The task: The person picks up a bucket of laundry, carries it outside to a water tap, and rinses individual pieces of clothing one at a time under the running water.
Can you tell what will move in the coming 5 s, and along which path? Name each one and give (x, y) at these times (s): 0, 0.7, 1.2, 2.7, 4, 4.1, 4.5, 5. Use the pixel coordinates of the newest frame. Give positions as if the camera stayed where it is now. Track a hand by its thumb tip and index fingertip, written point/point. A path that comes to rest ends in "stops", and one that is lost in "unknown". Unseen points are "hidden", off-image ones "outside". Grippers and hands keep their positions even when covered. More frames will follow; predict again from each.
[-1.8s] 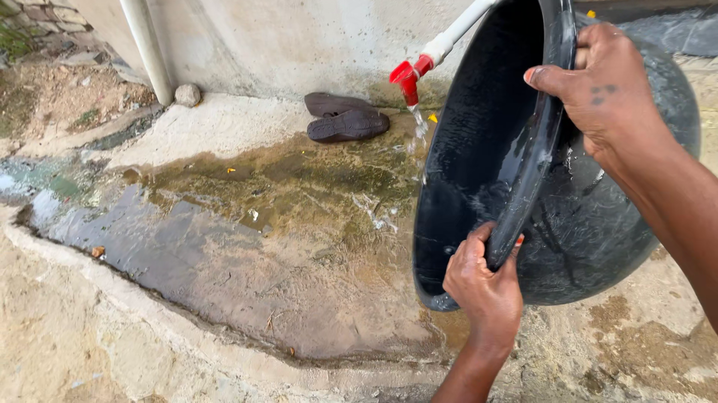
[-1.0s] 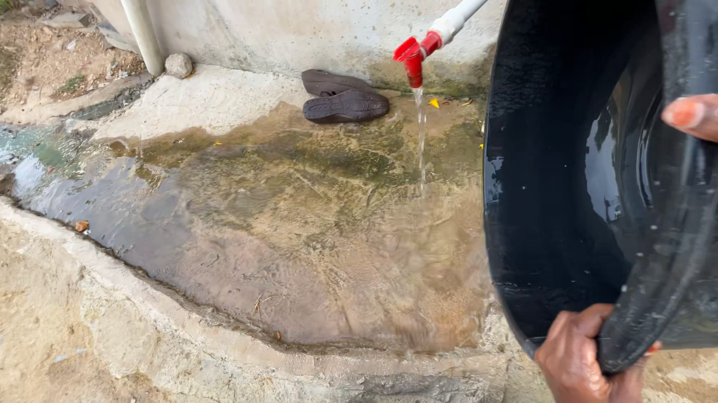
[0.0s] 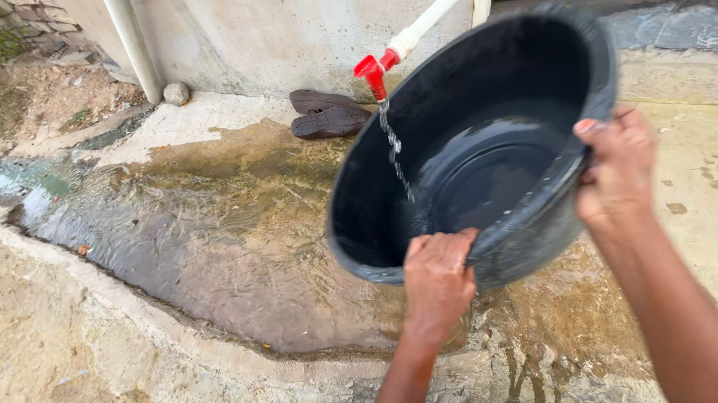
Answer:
black plastic basin: (471, 151) (377, 157) (373, 152) stops
small yellow scrap: (474, 235) (474, 235) (474, 235) (466, 243) (480, 220) (480, 218) hidden hidden
left hand: (470, 257)/(475, 230) (394, 253)/(396, 213) (467, 227)/(463, 199) (470, 245)/(471, 237) (482, 215)/(480, 214) (481, 214)/(481, 212) (485, 215)/(486, 211) (485, 214)/(486, 215)
right hand: (577, 124)/(608, 110) (462, 189)/(470, 190) (481, 201)/(477, 199) (526, 223)/(518, 215) (485, 218)/(486, 217) (486, 217)/(486, 218) (487, 216)/(487, 226) (492, 212)/(492, 218)

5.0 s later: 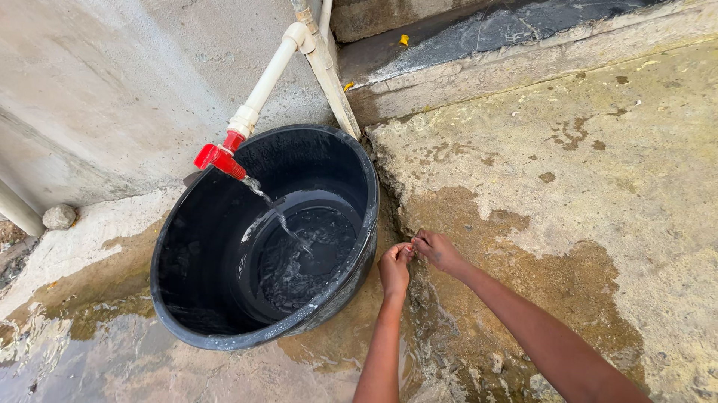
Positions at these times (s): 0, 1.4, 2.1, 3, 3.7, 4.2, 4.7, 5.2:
small yellow scrap: hidden (422, 236) (436, 230) (385, 303) stops
left hand: (409, 247)/(411, 246) (388, 237)/(404, 231) (389, 242)/(408, 236) (380, 264)/(381, 259) (408, 271)/(405, 255) (258, 191)/(262, 190) (260, 193)/(265, 191) (430, 204)/(438, 215)
right hand: (415, 241)/(418, 246) (429, 246)/(422, 234) (437, 235)/(440, 237) (429, 256)/(410, 245) (413, 246)/(405, 232) (341, 206)/(336, 198) (353, 201)/(350, 197) (448, 192)/(441, 185)

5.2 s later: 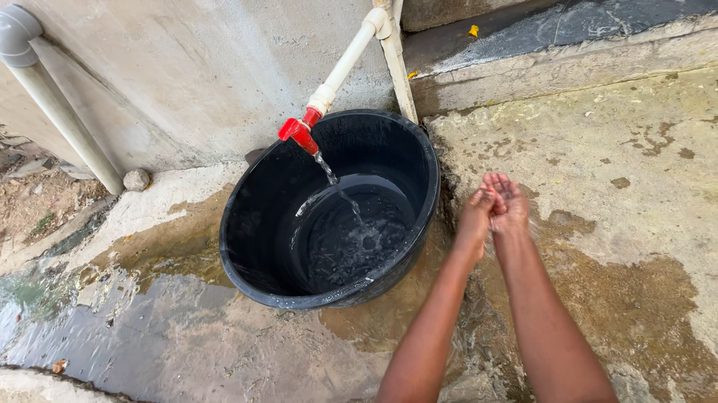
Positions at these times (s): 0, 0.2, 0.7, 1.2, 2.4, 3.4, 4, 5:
left hand: (496, 195)/(503, 206) (559, 249)/(567, 242) (497, 192)/(498, 175) (417, 156)/(419, 158) (451, 163)/(448, 170) (507, 232)/(512, 204) (483, 230)/(490, 198) (493, 241)/(504, 215)
right hand: (512, 186)/(506, 178) (531, 201)/(522, 189) (496, 192)/(482, 182) (474, 212)/(461, 214) (485, 188)/(473, 189) (495, 199)/(493, 200) (466, 204)/(464, 202) (499, 186)/(497, 200)

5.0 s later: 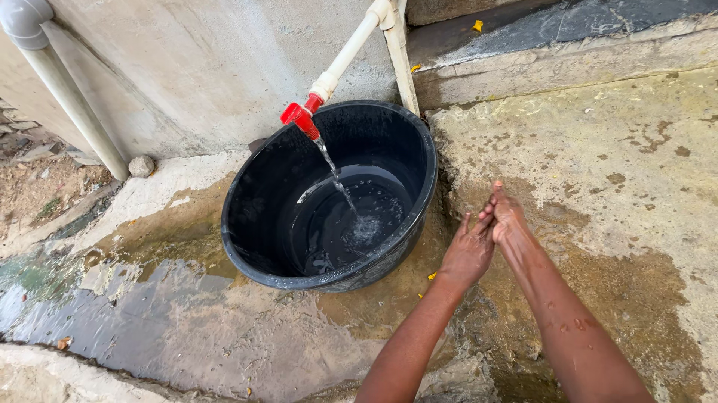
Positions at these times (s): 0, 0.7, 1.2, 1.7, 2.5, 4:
left hand: (488, 238)/(500, 213) (422, 206)/(413, 183) (449, 198)/(423, 169) unknown
right hand: (497, 185)/(494, 198) (462, 155)/(460, 155) outside/(568, 25) unknown

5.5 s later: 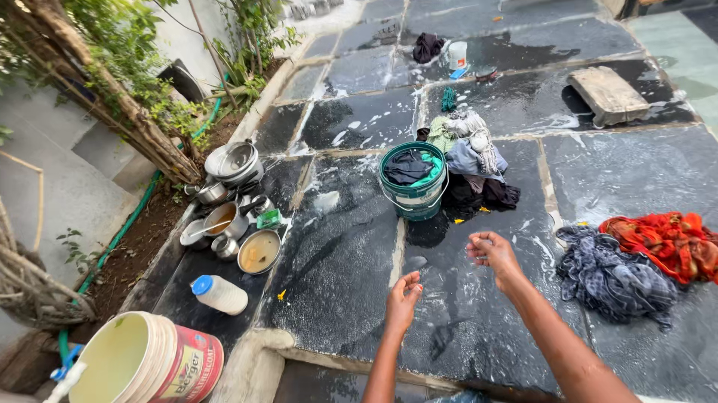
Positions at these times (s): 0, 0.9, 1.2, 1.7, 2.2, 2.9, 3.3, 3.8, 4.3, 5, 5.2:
bundle of blue shirt and patterned clothes: (476, 151) (476, 151) (476, 151) (476, 151) (452, 170) (465, 204) (470, 219) (465, 220) (468, 223) (454, 190) (435, 181)
green striped cloth: (442, 132) (442, 132) (442, 132) (442, 132) (442, 132) (442, 132) (442, 132) (419, 146) (425, 165) (394, 132) (368, 143)
left hand: (419, 285)/(416, 273) (411, 207)/(401, 189) (412, 203)/(409, 178) (408, 201)/(411, 184) (408, 202)/(410, 184) (407, 206)/(409, 188) (427, 189)/(425, 171) (421, 175)/(421, 165) (433, 193)/(433, 180) (401, 177)/(392, 169) (383, 184)/(372, 179)
right hand: (476, 239)/(472, 239) (444, 188)/(445, 188) (434, 197)/(447, 190) (433, 184)/(447, 160) (450, 188)/(452, 178) (479, 215)/(485, 210) (491, 227)/(499, 222) (488, 232)/(495, 231) (487, 234)/(494, 231) (453, 193)/(455, 187) (430, 181)/(428, 174)

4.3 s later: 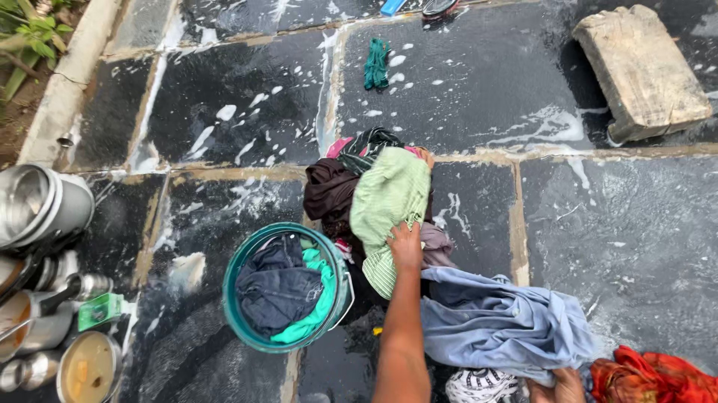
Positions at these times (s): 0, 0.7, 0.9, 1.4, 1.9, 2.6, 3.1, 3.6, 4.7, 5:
bundle of blue shirt and patterned clothes: (503, 330) outside outside outside hidden hidden hidden hidden outside outside
green striped cloth: (389, 213) outside outside hidden hidden hidden hidden hidden hidden hidden
left hand: (416, 238)/(411, 217) outside outside outside unknown
right hand: (546, 354)/(552, 328) (488, 388)/(482, 338) outside/(412, 363) outside outside unknown

